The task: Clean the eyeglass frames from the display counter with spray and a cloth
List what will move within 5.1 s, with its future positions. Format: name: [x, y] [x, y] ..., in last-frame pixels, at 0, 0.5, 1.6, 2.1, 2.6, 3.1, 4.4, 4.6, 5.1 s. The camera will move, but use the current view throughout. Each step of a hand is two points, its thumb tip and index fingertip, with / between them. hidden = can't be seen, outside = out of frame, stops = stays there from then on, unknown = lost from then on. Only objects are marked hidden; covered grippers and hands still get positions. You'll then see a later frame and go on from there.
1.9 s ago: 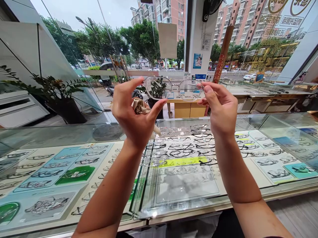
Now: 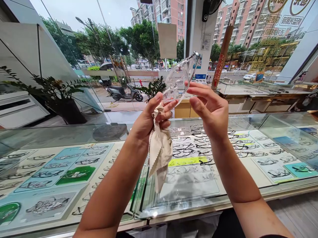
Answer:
clear-framed eyeglasses: [178, 81] [184, 87] hidden hidden hidden hidden hidden hidden hidden
black round-framed eyeglasses: hidden hidden hidden hidden [176, 148] [177, 148] [180, 143] [184, 141] [188, 141]
beige cleaning cloth: [159, 149] [157, 146] [147, 143] [147, 149] [147, 155] [147, 162] [161, 170] [159, 168] [154, 165]
left hand: [166, 90]/[173, 101] [174, 98]/[179, 114] [155, 135]/[152, 139] [164, 141]/[160, 144] [165, 142]/[161, 145] [165, 139]/[160, 144] [180, 142]/[177, 148] [175, 139]/[171, 145] [164, 133]/[163, 138]
right hand: [189, 98]/[183, 93] [186, 103]/[185, 103] [181, 159]/[185, 162] [183, 161]/[187, 164] [185, 151]/[186, 153] [184, 148]/[185, 150] [182, 142]/[182, 145] [186, 140]/[189, 142] [190, 140]/[193, 143]

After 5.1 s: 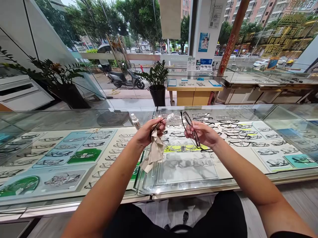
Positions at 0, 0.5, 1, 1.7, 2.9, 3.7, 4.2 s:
black round-framed eyeglasses: [189, 128] [193, 122] [194, 123] [206, 109] [201, 113] [184, 126] [177, 133]
beige cleaning cloth: [154, 149] [156, 130] [156, 137] [156, 148] [152, 150] stops
small white spray bottle: [136, 122] [136, 122] [136, 122] [136, 122] [134, 121] [159, 127] [163, 133]
left hand: [164, 119]/[163, 124] [166, 124]/[165, 122] [181, 135]/[181, 133] [160, 122]/[162, 115] [142, 122]/[137, 119] [158, 115]/[163, 132] [172, 123]/[166, 137]
right hand: [192, 127]/[194, 130] [196, 121]/[196, 125] [197, 124]/[194, 127] [209, 112]/[208, 111] [203, 114]/[203, 115] [186, 126]/[185, 128] [180, 133]/[179, 135]

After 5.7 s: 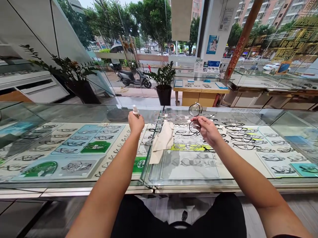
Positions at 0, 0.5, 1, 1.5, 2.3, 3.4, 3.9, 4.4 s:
black round-framed eyeglasses: [195, 118] [195, 119] [194, 119] [195, 119] [195, 120] [192, 86] [200, 81] [204, 76]
beige cleaning cloth: [162, 141] [162, 141] [162, 141] [162, 141] [161, 141] [187, 116] [196, 104] [201, 102]
left hand: [141, 116]/[139, 113] [144, 120]/[134, 116] [166, 127]/[160, 129] [164, 130]/[159, 132] [164, 130]/[162, 131] [185, 85]/[176, 89] [190, 97]/[194, 86] [209, 95]/[201, 92]
right hand: [198, 119]/[195, 120] [198, 119]/[195, 120] [198, 119]/[195, 120] [198, 118]/[195, 120] [197, 119]/[195, 120] [193, 85]/[192, 88] [201, 81]/[198, 84] [206, 77]/[202, 83]

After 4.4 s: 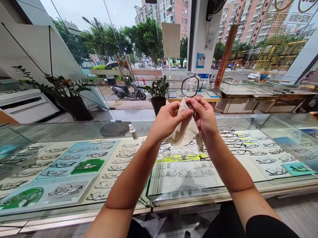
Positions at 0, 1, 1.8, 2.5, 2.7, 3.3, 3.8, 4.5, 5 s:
black round-framed eyeglasses: [190, 97] [185, 94] [184, 96] [183, 97] [184, 96] [187, 95] [187, 96] [179, 110] [181, 116]
beige cleaning cloth: [184, 126] [183, 122] [180, 121] [180, 121] [179, 120] [180, 122] [176, 121] [168, 118] [169, 115]
left hand: [195, 113]/[190, 108] [184, 101]/[189, 104] [181, 101]/[186, 103] [180, 101]/[184, 105] [186, 108]/[187, 104] [183, 104]/[187, 105] [175, 98]/[178, 110] [179, 107]/[173, 105] [168, 94]/[168, 106]
right hand: [191, 99]/[189, 102] [188, 95]/[184, 99] [184, 97]/[180, 99] [183, 97]/[182, 100] [184, 97]/[183, 99] [185, 98]/[184, 99] [188, 96]/[187, 99] [177, 111]/[179, 116] [175, 113]/[177, 116]

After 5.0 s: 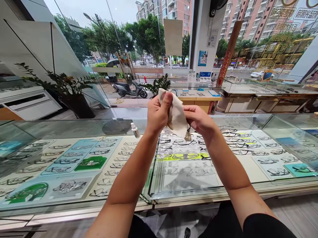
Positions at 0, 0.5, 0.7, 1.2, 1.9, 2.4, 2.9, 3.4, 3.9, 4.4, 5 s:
black round-framed eyeglasses: [185, 115] [178, 109] [187, 104] [190, 109] [192, 110] [180, 93] [175, 89] [176, 88] [175, 87] [176, 88] [180, 91]
beige cleaning cloth: [175, 115] [170, 111] [162, 112] [166, 109] [165, 108] [147, 102] [143, 102] [146, 102] [148, 102] [146, 102] [151, 104]
left hand: [172, 93]/[171, 105] [163, 88]/[167, 100] [151, 85]/[158, 97] [186, 118]/[174, 93] [186, 117]/[176, 91] [175, 104]/[154, 84] [169, 98]/[149, 83] [172, 100]/[152, 84] [170, 99]/[154, 84] [172, 100]/[150, 86] [175, 102]/[153, 83]
right hand: [179, 112]/[180, 115] [179, 110]/[178, 114] [189, 104]/[188, 109] [192, 106]/[194, 112] [194, 105]/[196, 109] [217, 90]/[212, 93] [200, 101]/[202, 87] [200, 101]/[205, 86] [202, 101]/[205, 86] [204, 98]/[205, 86] [211, 92]/[209, 90]

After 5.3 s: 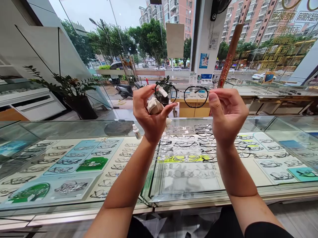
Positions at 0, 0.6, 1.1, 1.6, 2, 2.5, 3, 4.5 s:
black round-framed eyeglasses: [181, 95] [177, 92] [181, 93] [182, 93] [182, 93] [181, 92] [181, 92] [189, 98]
left hand: [177, 104]/[154, 86] [175, 104]/[152, 88] [176, 104]/[151, 88] [178, 103]/[155, 86] [180, 104]/[157, 87] [178, 100]/[161, 88] [177, 100]/[160, 87] unknown
right hand: [212, 96]/[209, 95] [209, 96]/[205, 91] [208, 93]/[207, 94] [211, 92]/[209, 94] [211, 91]/[209, 93] [209, 91]/[206, 94] [209, 92]/[205, 95] [191, 111]/[188, 108]

